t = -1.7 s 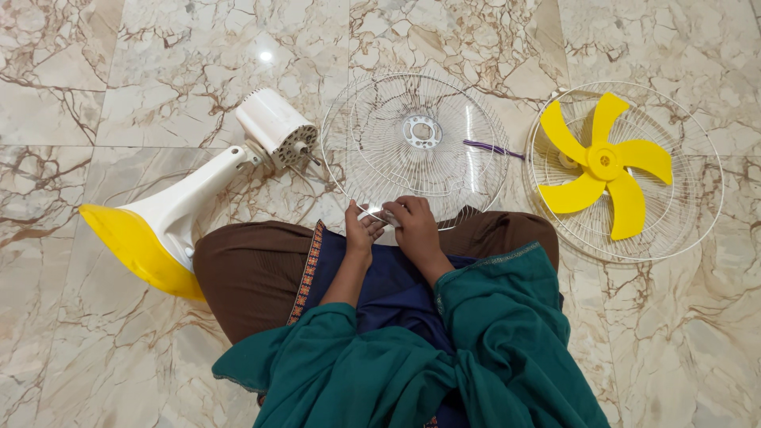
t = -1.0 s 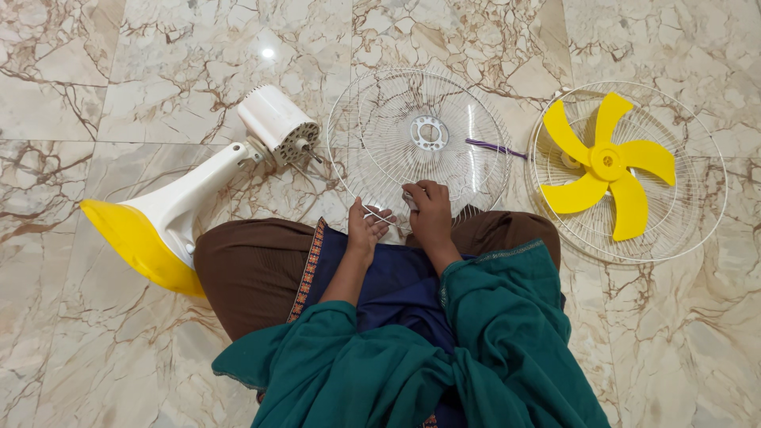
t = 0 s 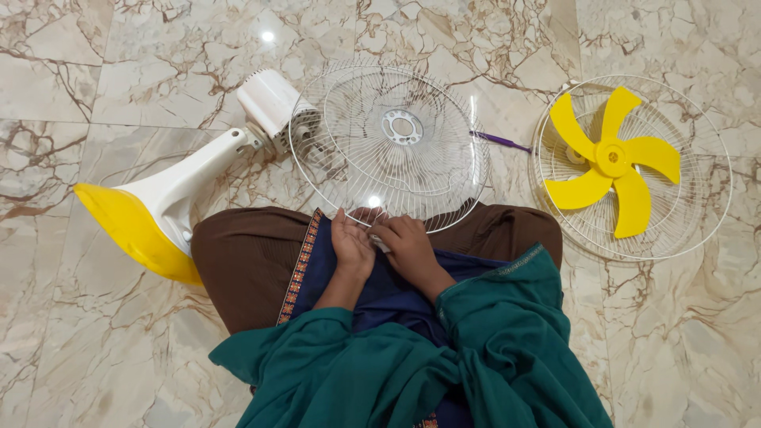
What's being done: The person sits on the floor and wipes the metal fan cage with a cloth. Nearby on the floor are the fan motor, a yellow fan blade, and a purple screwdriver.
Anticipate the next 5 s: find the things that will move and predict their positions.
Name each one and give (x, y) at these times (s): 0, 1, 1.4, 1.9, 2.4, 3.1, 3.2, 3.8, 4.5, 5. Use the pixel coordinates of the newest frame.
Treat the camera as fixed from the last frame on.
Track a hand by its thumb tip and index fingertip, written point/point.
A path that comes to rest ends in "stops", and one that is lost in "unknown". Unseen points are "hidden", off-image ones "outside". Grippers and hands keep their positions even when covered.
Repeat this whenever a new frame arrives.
small grayish cloth: (379, 239) (391, 212) (379, 229) (374, 229) (376, 226) (387, 222) (390, 221) (403, 201) (391, 226) (384, 235)
right hand: (378, 243)/(372, 230) (393, 215)/(388, 199) (379, 232)/(374, 218) (376, 232)/(364, 217) (379, 226)/(372, 212) (390, 224)/(384, 211) (393, 225)/(386, 210) (405, 204)/(402, 189) (388, 225)/(387, 213) (388, 239)/(379, 220)

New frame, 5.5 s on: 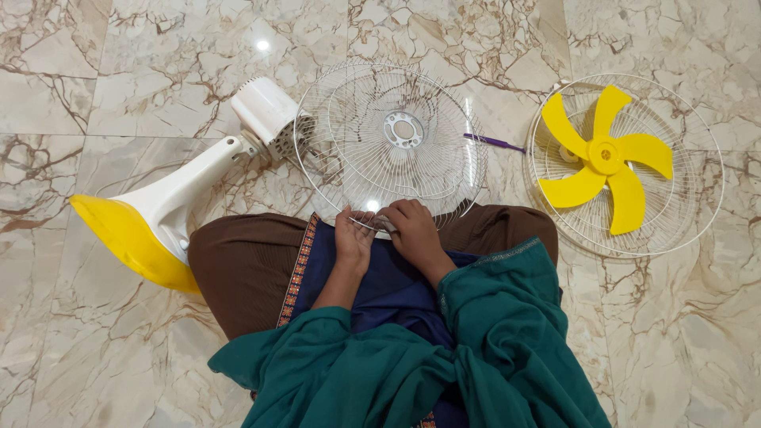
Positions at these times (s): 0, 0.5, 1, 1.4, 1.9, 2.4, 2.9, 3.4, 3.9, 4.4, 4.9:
small grayish cloth: (384, 222) (387, 221) (404, 202) (389, 215) (375, 235) (372, 238) (380, 225) (387, 211) (391, 209) (379, 230) (376, 236)
right hand: (386, 225)/(381, 213) (394, 225)/(384, 208) (405, 203)/(402, 189) (390, 218)/(385, 203) (379, 237)/(369, 221) (376, 242)/(367, 228) (385, 230)/(375, 215) (386, 217)/(384, 203) (390, 214)/(389, 199) (382, 231)/(377, 218) (380, 237)/(371, 224)

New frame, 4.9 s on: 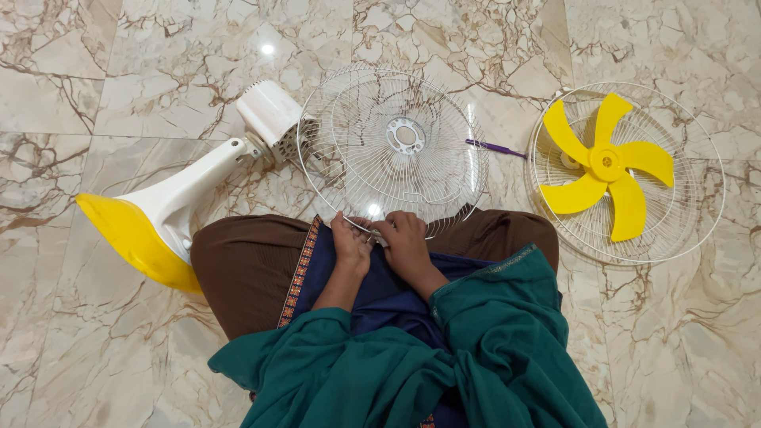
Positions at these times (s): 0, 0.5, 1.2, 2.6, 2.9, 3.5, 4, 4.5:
small grayish cloth: (378, 237) (384, 229) (386, 227) (406, 202) (404, 207) (376, 239) (386, 226) (389, 214)
right hand: (382, 238)/(373, 225) (386, 232)/(380, 219) (387, 230)/(381, 217) (406, 206)/(404, 190) (403, 209)/(401, 192) (380, 243)/(373, 228) (389, 234)/(379, 216) (392, 222)/(386, 203)

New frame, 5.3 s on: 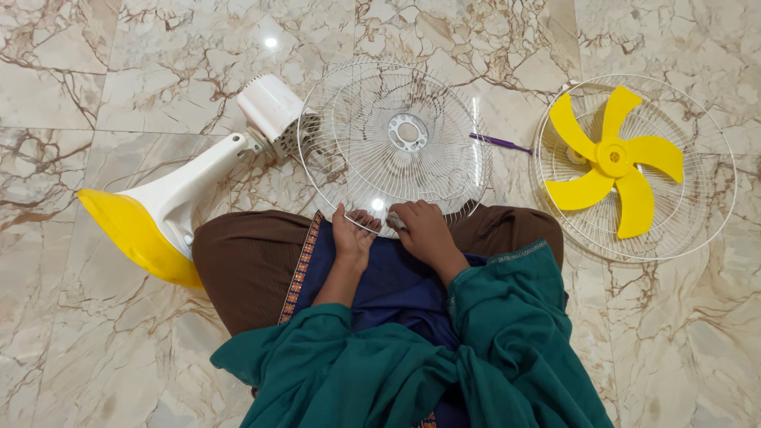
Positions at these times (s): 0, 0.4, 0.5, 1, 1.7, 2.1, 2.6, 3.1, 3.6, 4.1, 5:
small grayish cloth: (396, 220) (380, 242) (379, 239) (386, 224) (394, 208) (395, 201) (370, 236) (377, 222) (376, 226) (385, 228) (390, 219)
right hand: (399, 228)/(391, 210) (384, 245)/(374, 232) (384, 241)/(373, 226) (393, 231)/(383, 215) (397, 215)/(391, 197) (398, 204)/(394, 190) (373, 238)/(364, 221) (385, 230)/(375, 212) (383, 230)/(372, 216) (392, 233)/(382, 219) (393, 223)/(385, 209)

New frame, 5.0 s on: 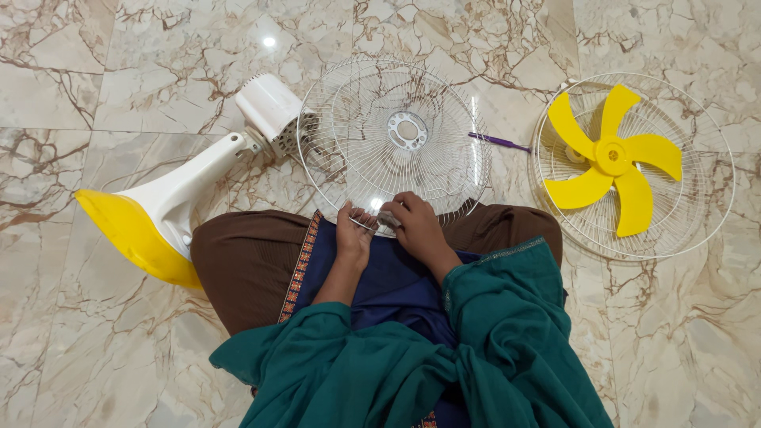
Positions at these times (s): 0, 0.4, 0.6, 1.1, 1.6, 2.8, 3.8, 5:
small grayish cloth: (389, 218) (401, 195) (396, 201) (377, 232) (383, 219) (385, 213) (374, 227) (376, 220)
right hand: (392, 222)/(384, 207) (406, 202)/(399, 182) (401, 207)/(393, 189) (382, 234)/(374, 219) (389, 220)/(382, 206) (388, 214)/(384, 199) (378, 231)/(370, 216) (380, 220)/(372, 202)

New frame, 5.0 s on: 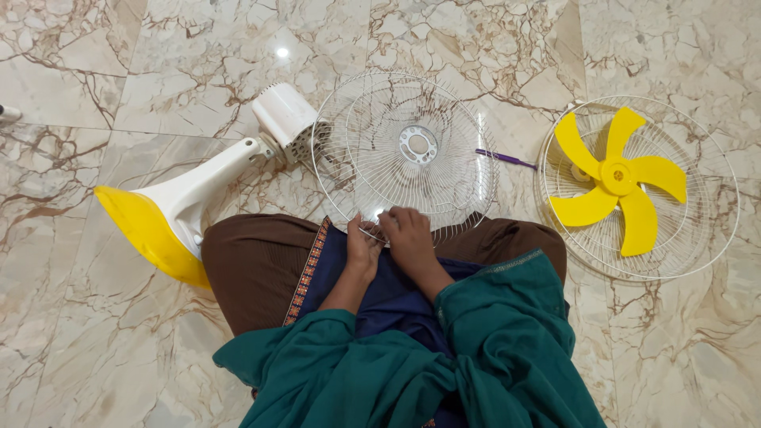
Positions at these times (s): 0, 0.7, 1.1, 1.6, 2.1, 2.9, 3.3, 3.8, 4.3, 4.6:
white wire fan cage with ring hub: (407, 158) (405, 161) (407, 160) (406, 161) (409, 168) (411, 168) (413, 173) (411, 170) (404, 168) (401, 167)
small grayish cloth: (383, 232) (375, 241) (381, 234) (383, 236) (401, 239) (400, 244) (403, 253) (404, 254) (397, 250) (391, 247)
left hand: (355, 217)/(371, 225) (355, 216)/(368, 223) (358, 216)/(372, 225) (361, 221)/(375, 228) (378, 224)/(389, 229) (371, 223)/(384, 229) (367, 226)/(383, 232) (367, 225)/(384, 230) (364, 229)/(381, 232) (360, 230)/(377, 233)
right hand: (386, 231)/(379, 214) (378, 245)/(371, 232) (389, 237)/(380, 222) (394, 243)/(383, 230) (408, 244)/(399, 225) (400, 246)/(399, 229) (402, 252)/(394, 239) (403, 252)/(399, 242) (401, 251)/(391, 238) (396, 249)/(386, 238)

